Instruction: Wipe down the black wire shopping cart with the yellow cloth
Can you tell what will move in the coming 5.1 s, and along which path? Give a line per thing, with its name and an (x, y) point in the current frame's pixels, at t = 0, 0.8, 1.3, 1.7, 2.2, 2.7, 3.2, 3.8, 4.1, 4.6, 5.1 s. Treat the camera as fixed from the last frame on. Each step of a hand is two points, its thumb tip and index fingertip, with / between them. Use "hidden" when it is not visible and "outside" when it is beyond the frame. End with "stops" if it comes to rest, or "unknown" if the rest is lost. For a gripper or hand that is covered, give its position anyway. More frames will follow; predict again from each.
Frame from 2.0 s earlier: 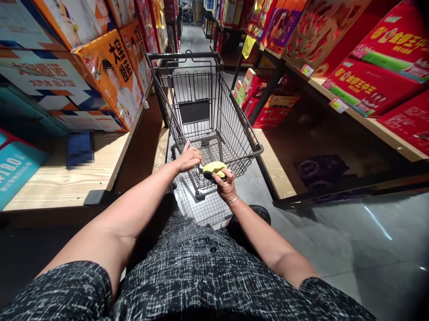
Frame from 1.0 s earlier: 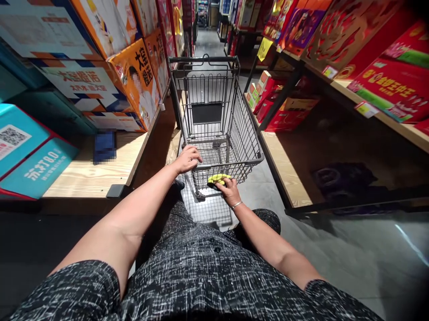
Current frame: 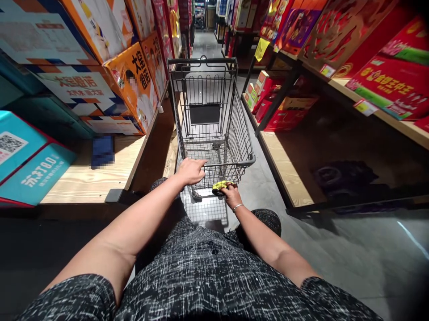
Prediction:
black wire shopping cart: (208, 123) (202, 124) stops
yellow and grey cloth: (222, 186) (231, 157) (193, 158) (215, 159) (224, 163) (215, 191) (233, 164) (220, 183) (240, 165) (219, 160) (229, 131)
left hand: (203, 170)/(208, 163) (191, 170)/(194, 163) (188, 169)/(188, 164) (187, 168)/(190, 156) (202, 159)/(204, 156) (205, 161)/(204, 160) (202, 161)/(203, 160) (201, 162)/(203, 160) (200, 164)/(204, 160) (200, 167)/(203, 160) (203, 166)/(202, 162)
right hand: (228, 192)/(220, 190) (237, 171)/(229, 158) (203, 165)/(192, 154) (225, 164)/(214, 159) (228, 170)/(221, 165) (217, 194)/(211, 193) (236, 172)/(230, 165) (226, 190)/(219, 187) (245, 174)/(240, 165) (228, 168)/(218, 164) (234, 136)/(228, 133)

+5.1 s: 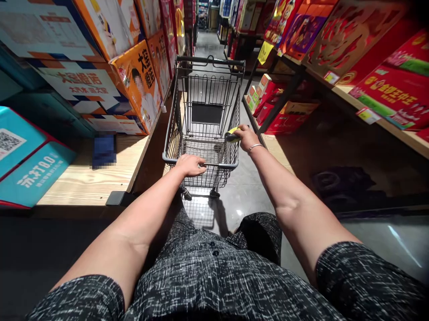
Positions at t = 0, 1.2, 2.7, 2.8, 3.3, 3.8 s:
black wire shopping cart: (205, 125) (231, 126) (239, 128) (239, 128) (237, 130) (235, 131)
yellow and grey cloth: (233, 134) (231, 153) (217, 177) (215, 182) (218, 158) (258, 137)
left hand: (206, 169)/(205, 164) (217, 163)/(217, 161) (217, 162)/(216, 166) (216, 164)/(216, 167) (206, 162)/(209, 167) (203, 161)/(201, 165)
right hand: (237, 139)/(232, 136) (235, 163)/(229, 155) (222, 186)/(215, 179) (221, 190)/(214, 184) (225, 166)/(217, 160) (264, 142)/(257, 136)

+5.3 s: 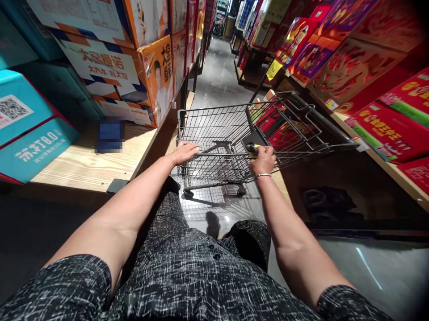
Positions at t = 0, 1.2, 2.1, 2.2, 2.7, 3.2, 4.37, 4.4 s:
yellow and grey cloth: (254, 150) (203, 171) (208, 176) (214, 170) (219, 171) (211, 176) (216, 179) (217, 178)
left hand: (197, 148)/(198, 151) (195, 142)/(199, 150) (197, 150)/(199, 152) (198, 155)/(199, 154) (195, 151)/(192, 158) (190, 147)/(186, 155) (211, 160)/(214, 153) (211, 160)/(213, 153)
right hand: (255, 160)/(254, 150) (211, 175)/(203, 171) (215, 179)/(207, 176) (221, 173)/(214, 168) (225, 177)/(219, 171) (219, 181)/(212, 175) (221, 185)/(215, 178) (223, 185)/(217, 177)

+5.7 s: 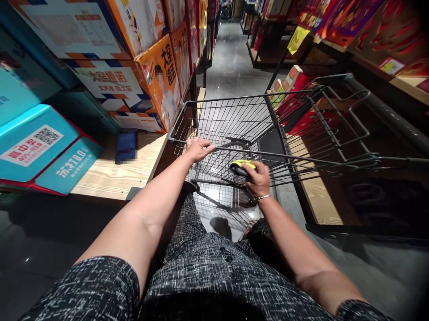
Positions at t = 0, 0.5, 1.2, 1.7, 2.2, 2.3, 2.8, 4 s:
yellow and grey cloth: (242, 167) (264, 148) (319, 157) (238, 179) (285, 165) (276, 169) (247, 182) (343, 162)
left hand: (215, 147)/(212, 151) (227, 155)/(237, 141) (232, 157)/(241, 150) stops
right hand: (250, 176)/(243, 165) (269, 162)/(265, 146) (321, 170)/(317, 155) (244, 186)/(235, 182) (290, 175)/(287, 164) unknown

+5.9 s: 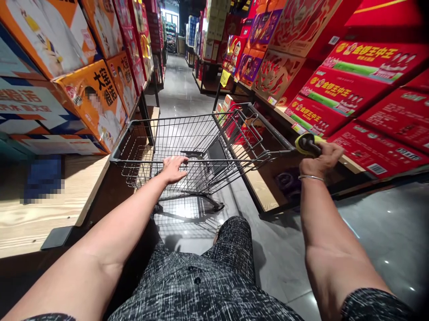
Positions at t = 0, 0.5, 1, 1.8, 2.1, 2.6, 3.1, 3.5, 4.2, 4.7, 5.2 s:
yellow and grey cloth: (310, 144) (276, 150) (267, 159) (242, 150) (225, 152) (221, 144) (242, 143) (223, 144) (255, 155) (191, 161) (191, 171)
left hand: (186, 171)/(190, 163) (194, 171)/(193, 159) (186, 167)/(183, 147) (205, 162)/(206, 150) (212, 189)/(211, 179) (179, 171)/(181, 176) (174, 165)/(179, 174) (174, 164)/(178, 173) (173, 164)/(180, 174) (176, 164)/(181, 167) (185, 163)/(186, 158)
right hand: (304, 145)/(305, 137) (279, 155)/(273, 147) (276, 167)/(265, 155) (244, 159)/(237, 138) (233, 155)/(221, 148) (226, 142)/(220, 144) (239, 142)/(233, 144) (224, 145)/(218, 143) (255, 159)/(254, 154) (197, 164)/(189, 162) (200, 171)/(184, 163)

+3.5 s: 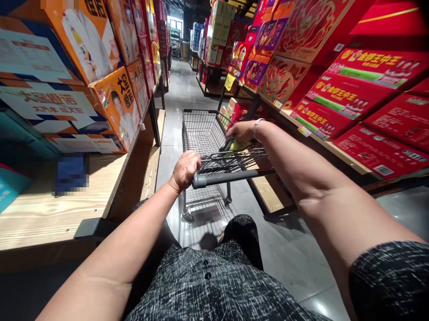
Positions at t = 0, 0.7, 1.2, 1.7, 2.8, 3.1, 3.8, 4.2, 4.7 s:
yellow and grey cloth: (235, 144) (265, 156) (207, 160) (211, 168) (232, 174) (194, 179) (299, 176) (222, 171) (286, 162)
left hand: (197, 162)/(197, 171) (197, 162)/(199, 171) (196, 162)/(198, 165) (202, 162)/(202, 157) (194, 159)/(193, 168) (188, 156)/(187, 164) (187, 160)/(187, 160) (204, 178)/(202, 166) (198, 168)/(185, 162)
right hand: (236, 146)/(229, 144) (266, 159)/(264, 155) (213, 163)/(205, 161) (219, 169)/(205, 161) (232, 182)/(224, 181) (193, 197)/(188, 194) (292, 182)/(286, 179) (225, 182)/(215, 181) (293, 172)/(286, 160)

